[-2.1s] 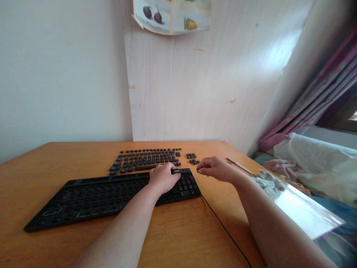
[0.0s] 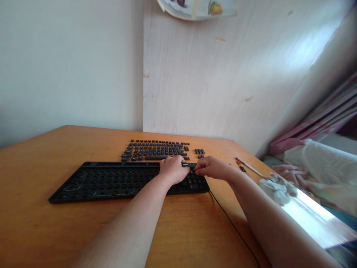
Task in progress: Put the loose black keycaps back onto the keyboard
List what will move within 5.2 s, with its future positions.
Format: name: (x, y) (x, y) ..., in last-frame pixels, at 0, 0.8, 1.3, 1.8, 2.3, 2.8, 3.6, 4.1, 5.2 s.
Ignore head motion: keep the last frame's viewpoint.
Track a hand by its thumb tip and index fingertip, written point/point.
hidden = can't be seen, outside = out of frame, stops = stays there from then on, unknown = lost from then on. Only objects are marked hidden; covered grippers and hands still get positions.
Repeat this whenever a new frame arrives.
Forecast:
small black keycap: (230, 162) (230, 162) (230, 162) (230, 162) (230, 162) (230, 162) (230, 162) (224, 163) (212, 163)
left hand: (190, 168)/(184, 164) (188, 168)/(184, 163) (184, 166)/(183, 162) (183, 165)/(182, 162) (182, 167)/(182, 162) (181, 167)/(182, 162) (182, 166)/(182, 162) stops
right hand: (199, 174)/(198, 175) (198, 174)/(197, 175) (206, 175)/(196, 176) (206, 175)/(196, 176) (202, 176)/(192, 176) (198, 176)/(187, 176) (221, 154)/(216, 151) (222, 166)/(218, 162) (212, 166)/(212, 165)

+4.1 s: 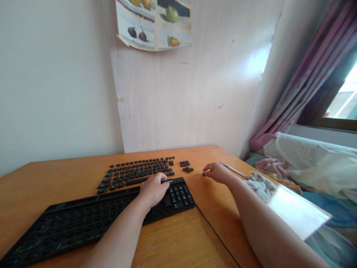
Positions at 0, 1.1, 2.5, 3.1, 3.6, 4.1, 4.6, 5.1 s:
small black keycap: (204, 174) (193, 176) (165, 184) (167, 183) (168, 183) (171, 184) stops
right hand: (207, 175)/(204, 172) (197, 177)/(197, 177) (174, 189)/(171, 187) (174, 188)/(172, 187) (174, 188)/(173, 187) (181, 174)/(179, 174) (201, 159)/(201, 160) (207, 160)/(207, 161)

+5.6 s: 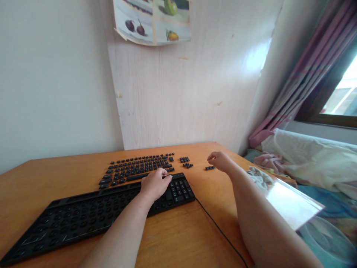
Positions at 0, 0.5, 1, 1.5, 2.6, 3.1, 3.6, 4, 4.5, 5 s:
small black keycap: (207, 168) (207, 169) (205, 169) (191, 168) (175, 178) (175, 179) stops
right hand: (211, 163)/(209, 162) (209, 170)/(208, 167) (207, 171)/(206, 169) (192, 171)/(192, 169) (179, 182)/(177, 180) (178, 180)/(177, 180) (177, 180)/(177, 180) (177, 180)/(177, 180) (178, 182)/(177, 179) (183, 172)/(179, 169)

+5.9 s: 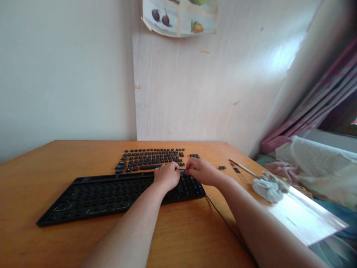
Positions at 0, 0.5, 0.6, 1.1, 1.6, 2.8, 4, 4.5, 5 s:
small black keycap: (220, 167) (220, 167) (220, 167) (220, 167) (220, 167) (203, 164) (189, 173) stops
right hand: (191, 172)/(188, 170) (203, 157)/(201, 155) (207, 155)/(204, 152) (221, 159)/(219, 158) (222, 169)/(220, 166) (204, 167)/(204, 166) (193, 177)/(191, 175) stops

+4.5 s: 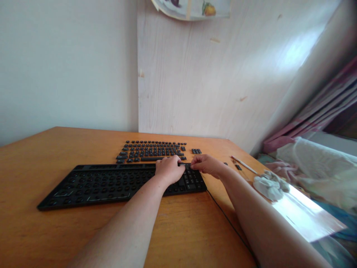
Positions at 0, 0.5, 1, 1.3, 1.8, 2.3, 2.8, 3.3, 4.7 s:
small black keycap: (226, 164) (226, 164) (226, 164) (226, 164) (226, 164) (225, 163) (224, 163) (219, 163) (194, 166)
right hand: (193, 169)/(194, 167) (192, 170)/(194, 167) (193, 168)/(196, 166) (194, 168)/(197, 166) (194, 168)/(198, 168) (208, 156)/(209, 158) (227, 162)/(226, 163) (221, 164)/(220, 165) (196, 167)/(197, 168)

